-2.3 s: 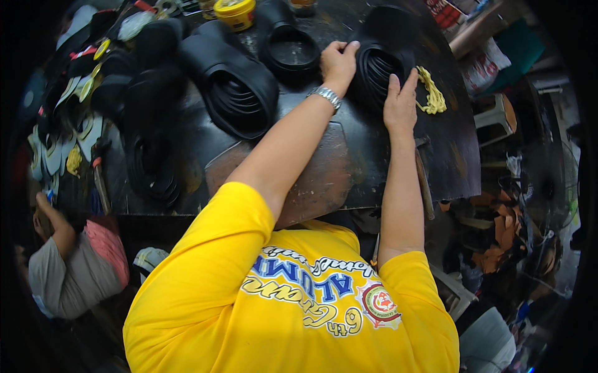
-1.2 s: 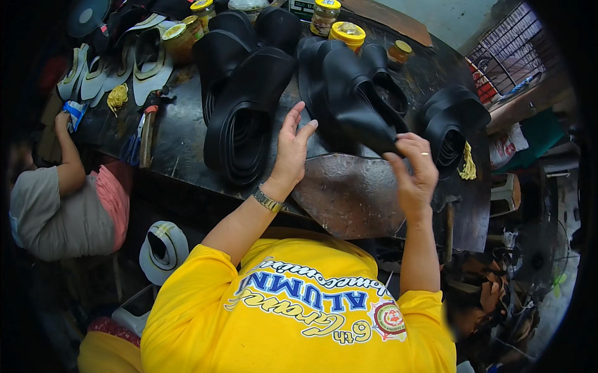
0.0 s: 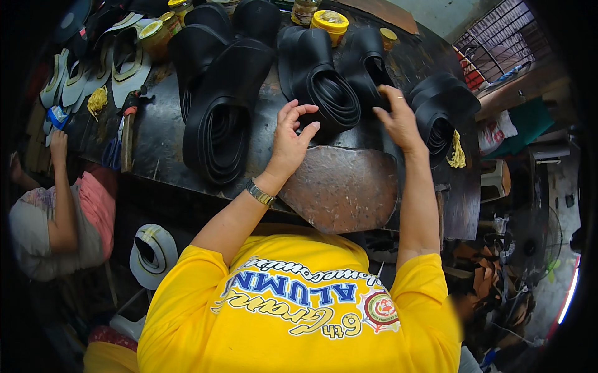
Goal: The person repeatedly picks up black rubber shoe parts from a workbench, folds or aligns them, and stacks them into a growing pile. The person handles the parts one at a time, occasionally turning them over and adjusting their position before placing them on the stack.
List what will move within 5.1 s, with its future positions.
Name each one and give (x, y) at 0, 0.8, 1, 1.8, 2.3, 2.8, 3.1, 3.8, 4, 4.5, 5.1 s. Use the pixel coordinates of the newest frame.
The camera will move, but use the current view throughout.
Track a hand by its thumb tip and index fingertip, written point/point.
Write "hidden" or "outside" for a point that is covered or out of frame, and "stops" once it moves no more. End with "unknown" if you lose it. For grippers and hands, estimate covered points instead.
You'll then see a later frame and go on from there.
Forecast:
black shoe upper: (320, 79) (341, 87) (373, 116) (431, 141) (431, 132) (427, 118) (435, 119) (438, 113) (440, 112) (438, 122) (438, 122)
left hand: (317, 125)/(315, 110) (323, 116)/(324, 104) (350, 122)/(356, 112) (426, 133)/(424, 129) (422, 124)/(413, 118) (408, 93)/(402, 86) (429, 117)/(432, 95) (429, 121)/(433, 102) (431, 122)/(432, 102) (353, 140)/(357, 126) (309, 111)/(292, 95)
right hand: (374, 108)/(379, 89) (352, 133)/(355, 122) (368, 147)/(367, 143) (453, 149)/(454, 147) (451, 138)/(447, 134) (445, 130)/(449, 129) (446, 129)/(452, 125) (424, 127)/(427, 125) (421, 130)/(428, 124) (391, 132)/(398, 123) (334, 133)/(330, 125)

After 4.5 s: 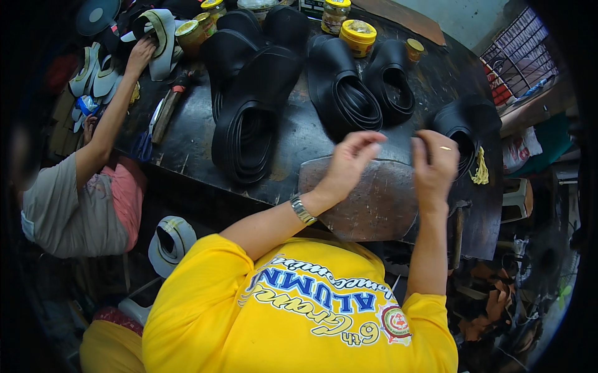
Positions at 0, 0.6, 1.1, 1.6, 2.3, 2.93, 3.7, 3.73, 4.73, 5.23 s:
black shoe upper: (343, 89) (351, 92) (397, 103) (457, 162) (456, 137) (462, 134) stops
black shoe upper: hidden hidden hidden (342, 90) (342, 90) (342, 90) (342, 95) (343, 95) (360, 143) (367, 133)
left hand: (377, 150)/(382, 137) (335, 119)/(321, 103) (379, 105)/(382, 98) (448, 137)/(450, 129) (451, 113)/(444, 105) (388, 149)/(382, 127) (328, 104)/(317, 92) (329, 104)/(316, 91) (338, 94)/(347, 97) (319, 90)/(339, 91)
right hand: (415, 144)/(421, 135) (359, 142)/(356, 133) (386, 199)/(383, 195) (475, 187)/(469, 178) (478, 148)/(472, 153) (414, 134)/(419, 123) (372, 153)/(367, 142) (373, 152)/(368, 142) (365, 206)/(372, 195) (376, 201)/(382, 187)

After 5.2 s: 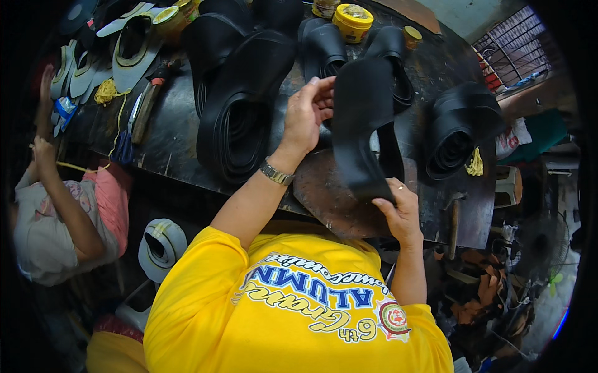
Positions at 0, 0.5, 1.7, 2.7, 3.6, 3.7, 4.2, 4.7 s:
black shoe upper: (366, 126) (390, 72) (393, 79) stops
black shoe upper: hidden (335, 74) (338, 80) (467, 167) (461, 145) (464, 142) (463, 139) (461, 132)
left hand: (314, 78)/(336, 80) (313, 83)/(330, 86) (299, 76)/(311, 71) (454, 143)/(452, 141) (446, 120)/(437, 115) (450, 118)/(442, 111) (450, 107)/(444, 104) (449, 108)/(438, 103)
right hand: (375, 196)/(381, 182) (387, 105)/(400, 107) (338, 134)/(349, 125) (451, 178)/(475, 172) (459, 142)/(481, 145) (464, 141)/(480, 142) (465, 140)/(476, 140) (454, 186)/(471, 179)

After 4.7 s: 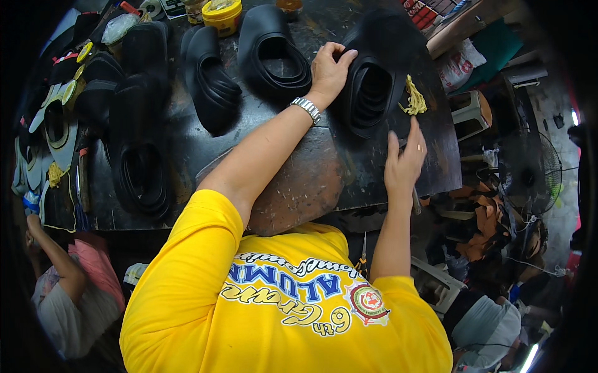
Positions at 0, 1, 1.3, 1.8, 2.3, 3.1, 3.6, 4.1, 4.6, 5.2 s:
black shoe upper: (376, 73) (378, 60) (379, 64) stops
black shoe upper: (209, 79) (209, 79) (209, 79) (203, 91) (292, 167) (274, 156) (245, 136) (256, 142) (273, 158) (421, 141)
black shoe upper: hidden hidden hidden hidden hidden hidden hidden hidden (239, 101) (220, 122)
left hand: (356, 53)/(344, 52) (364, 54)/(346, 43) (291, 109)/(282, 84) (198, 107)/(194, 101) (274, 161)/(292, 132) (260, 138)/(256, 116) (205, 127)/(243, 126) (202, 138)/(260, 123) (234, 140)/(243, 134) (241, 147)/(239, 81)
right hand: (392, 134)/(412, 119) (375, 81)/(403, 68) (332, 88)/(346, 63) (221, 146)/(221, 125) (312, 176)/(338, 126) (260, 238)/(264, 217) (273, 218)/(272, 200) (284, 204)/(293, 190) (288, 195)/(295, 185) (394, 162)/(420, 142)

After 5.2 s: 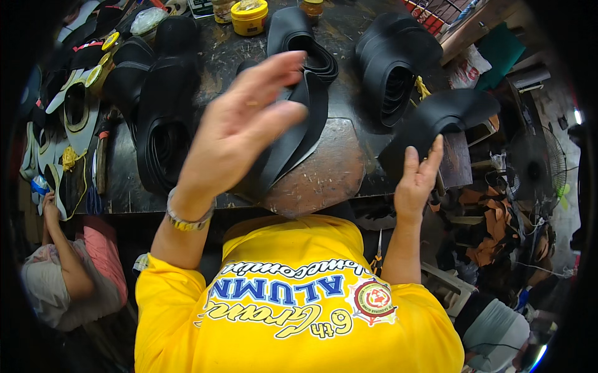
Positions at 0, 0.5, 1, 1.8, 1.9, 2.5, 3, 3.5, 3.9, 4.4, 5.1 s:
black shoe upper: (435, 129) (404, 124) (393, 91) (390, 78) (391, 72) (397, 73) stops
black shoe upper: (297, 131) (297, 131) (297, 131) (297, 131) (297, 131) (251, 143) (252, 147) (346, 131) (311, 158) (304, 168) (309, 53)
black shoe upper: (250, 109) (235, 124) (235, 124) (235, 124) (235, 124) (224, 131) (224, 124) (212, 127) stops
left hand: (284, 115)/(282, 62) (383, 106)/(388, 100) (377, 76)/(367, 69) (379, 60)/(371, 53) (381, 61)/(368, 48) (228, 177)/(212, 163) (230, 152)/(221, 142) (263, 156)/(250, 121) (299, 148)/(298, 131) (294, 151)/(287, 134) (286, 36)/(275, 36)
right hand: (411, 149)/(433, 132) (401, 144)/(409, 131) (402, 91)/(414, 89) (401, 80)/(416, 77) (404, 78)/(418, 76) (275, 110)/(273, 100) (267, 126)/(274, 115) (375, 120)/(353, 105) (350, 154)/(352, 128) (337, 165)/(341, 141) (336, 45)/(336, 35)

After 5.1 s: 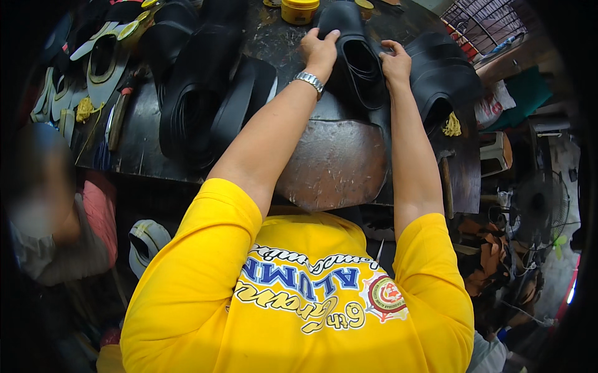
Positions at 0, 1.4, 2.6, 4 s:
black shoe upper: (351, 54) (345, 64) (337, 69) (337, 69)
black shoe upper: (243, 103) (243, 103) (249, 110) (334, 123)
left hand: (333, 33)/(321, 31) (342, 44)/(325, 34) (260, 151)/(254, 128) (317, 115)/(311, 96)
right hand: (378, 53)/(380, 44) (325, 89)/(341, 84) (243, 90)/(269, 83) (365, 114)/(364, 106)

